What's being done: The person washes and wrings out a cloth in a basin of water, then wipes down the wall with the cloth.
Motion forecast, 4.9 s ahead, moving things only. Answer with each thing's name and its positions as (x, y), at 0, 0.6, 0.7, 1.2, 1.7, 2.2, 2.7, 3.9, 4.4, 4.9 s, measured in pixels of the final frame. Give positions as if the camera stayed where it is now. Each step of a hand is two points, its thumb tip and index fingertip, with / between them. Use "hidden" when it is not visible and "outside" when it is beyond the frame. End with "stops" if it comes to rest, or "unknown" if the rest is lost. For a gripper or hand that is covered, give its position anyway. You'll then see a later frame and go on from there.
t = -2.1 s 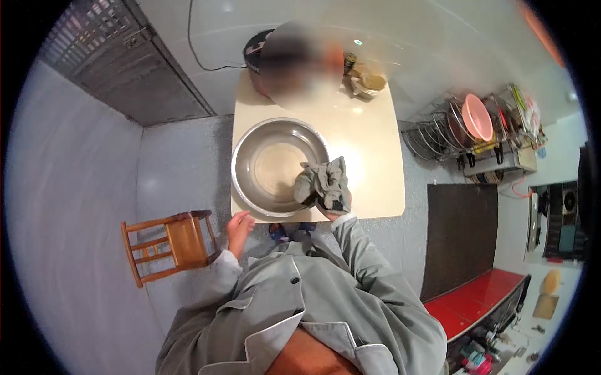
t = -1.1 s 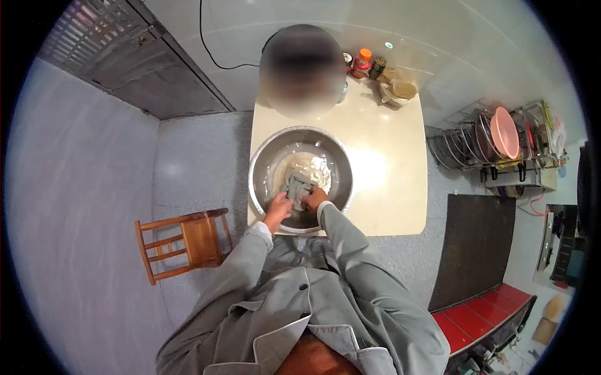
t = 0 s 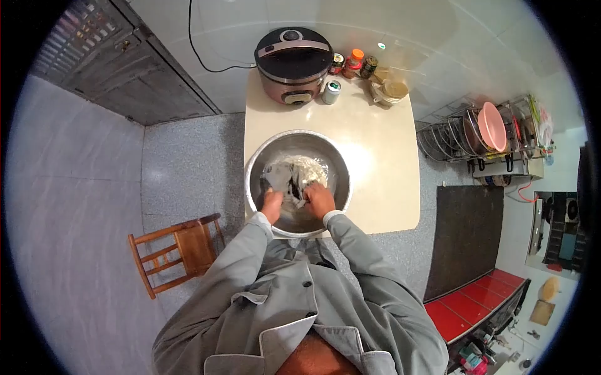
grey cloth with a black stripe: (285, 181) (288, 191) (287, 189) (294, 187) (289, 186) (286, 189) (297, 189) (290, 180) (293, 185) (285, 190)
left hand: (281, 191)/(283, 184) (278, 200)/(278, 195) (280, 195)/(285, 196) (284, 181)/(290, 181) (272, 195)/(266, 189) (273, 183)/(290, 185) (293, 181)/(294, 179) (287, 177)/(286, 171) (283, 196)/(272, 188) (278, 183)/(289, 182)
right hand: (308, 203)/(308, 197) (307, 188)/(308, 189) (304, 187)/(301, 189) (291, 186)/(299, 192) (315, 192)/(320, 183) (283, 187)/(283, 194) (310, 181)/(315, 186) (298, 184)/(304, 184) (307, 191)/(315, 190) (285, 188)/(282, 192)

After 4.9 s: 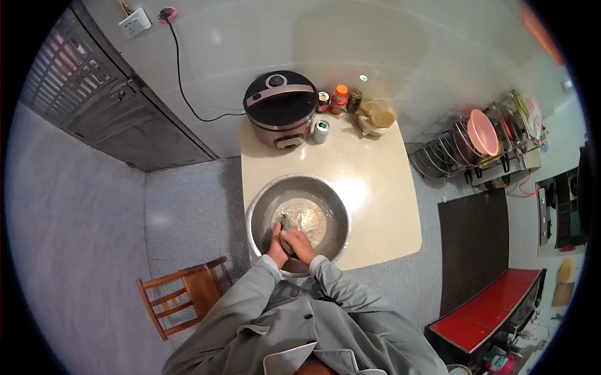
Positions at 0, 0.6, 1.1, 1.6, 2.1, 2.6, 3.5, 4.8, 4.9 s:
grey cloth with a black stripe: (285, 233) (296, 228) (287, 230) (289, 235) (287, 226) (295, 228) (301, 246) (310, 240) (310, 237)
left hand: (278, 227)/(289, 224) (291, 226)/(287, 223) (285, 227)/(290, 231) (289, 230)/(294, 225) (279, 230)/(271, 224) (293, 233)/(296, 227) (300, 238)/(302, 236) (298, 232)/(312, 235) (307, 239)/(316, 238)
right hand: (285, 233)/(282, 236) (316, 218)/(316, 220) (291, 230)/(292, 231) (290, 226)/(292, 229) (321, 230)/(321, 221) (309, 231)/(305, 225) (303, 251)/(299, 227) (317, 224)/(310, 221) (317, 219)/(312, 219)

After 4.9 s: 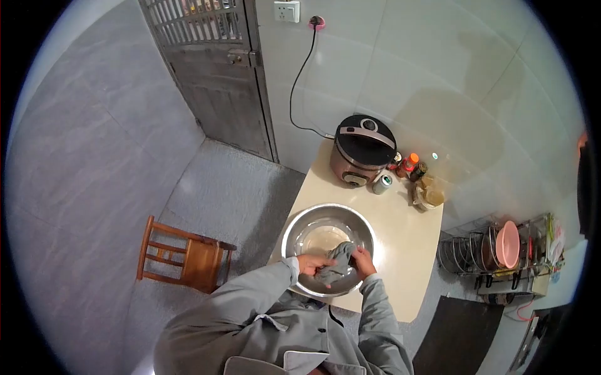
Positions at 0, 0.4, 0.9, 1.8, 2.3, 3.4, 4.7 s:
left hand: (336, 261)/(340, 265) (336, 275)/(332, 249) (342, 259)/(350, 270) (339, 268)/(336, 262) (334, 257)/(345, 263) (338, 265)/(339, 261) (343, 264)/(336, 254)
right hand: (350, 251)/(345, 249) (345, 252)/(346, 253) (359, 245)/(348, 240) (341, 246)/(342, 241) (350, 238)/(345, 231) (356, 239)/(349, 235) (346, 237)/(342, 237)

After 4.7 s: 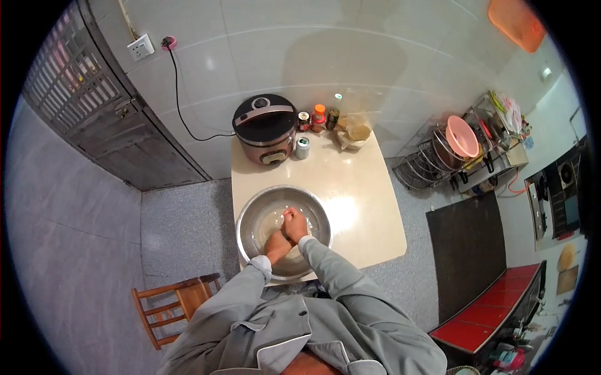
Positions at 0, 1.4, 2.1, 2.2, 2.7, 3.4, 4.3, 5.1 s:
grey cloth with a black stripe: (286, 232) (350, 273) (406, 293) (422, 286) (445, 290) (461, 216) (484, 171) (479, 86)
left hand: (298, 239)/(289, 233) (328, 248)/(336, 247) (404, 267)/(402, 266) (424, 268)/(422, 263) (462, 285)/(463, 275) (464, 230)/(463, 216) (477, 174)/(474, 166) (429, 123)/(427, 121)
right hand: (287, 214)/(284, 216) (378, 267)/(368, 264) (422, 303)/(419, 297) (433, 303)/(429, 297) (462, 276)/(455, 271) (475, 224)/(472, 234) (487, 168)/(481, 166) (473, 79)/(470, 76)

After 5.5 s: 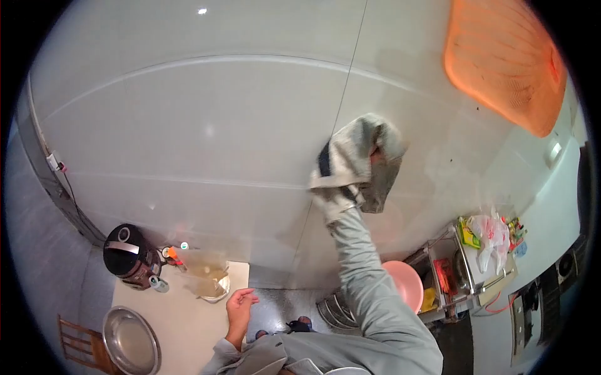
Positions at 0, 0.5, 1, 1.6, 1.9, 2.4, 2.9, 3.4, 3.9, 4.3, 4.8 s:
grey cloth with a black stripe: (358, 163) (349, 116) (338, 156) (336, 132) (398, 151) (403, 144) (430, 151) (362, 134) (434, 191) (358, 208) (404, 213)
left hand: (251, 295)/(253, 291) (271, 273)/(273, 268) (258, 277)/(261, 272) (259, 278)/(262, 274) (265, 280)/(267, 275) (278, 276)/(282, 272) (273, 278)/(276, 274) (287, 274)/(290, 271) (293, 277)/(296, 274) (299, 277)/(302, 275) (302, 276)/(304, 273)
right hand: (340, 160)/(348, 150) (332, 121)/(338, 110) (319, 139)/(325, 126) (327, 120)/(331, 105) (349, 132)/(354, 119) (410, 139)/(416, 130) (409, 143)/(417, 136) (390, 141)/(396, 129) (418, 187)/(427, 181) (368, 202)/(375, 191) (379, 211)/(387, 201)

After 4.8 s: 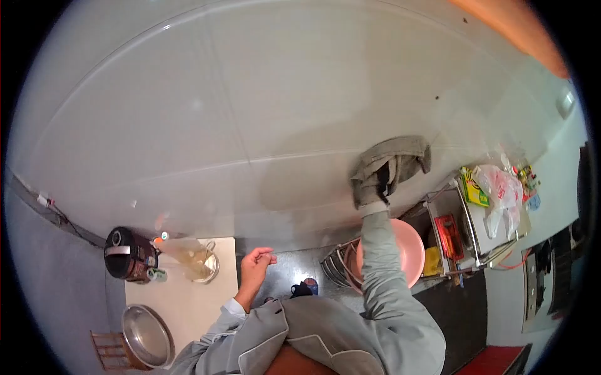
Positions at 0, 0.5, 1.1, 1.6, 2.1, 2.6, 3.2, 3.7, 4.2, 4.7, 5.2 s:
grey cloth with a black stripe: (388, 167) (246, 204) (245, 253) (262, 184) (159, 182) (189, 182) (91, 189) (99, 189) (84, 197) (174, 170) (133, 112)
left hand: (267, 255)/(271, 250) (216, 262)/(217, 254) (249, 245)/(238, 234) (291, 188)/(280, 169) (146, 181)/(147, 170) (198, 182)/(185, 170) (102, 190)/(98, 192) (104, 189)/(98, 188) (81, 195)/(79, 197) (172, 167)/(179, 151) (142, 111)/(131, 93)
right hand: (356, 167)/(364, 154) (238, 232)/(233, 216) (250, 255)/(232, 251) (317, 82)/(314, 53) (300, 78)/(310, 48) (301, 78)/(312, 49) (309, 75)/(319, 46) (300, 79)/(315, 47) (315, 78)/(329, 51) (303, 78)/(319, 50) (310, 78)/(312, 49)

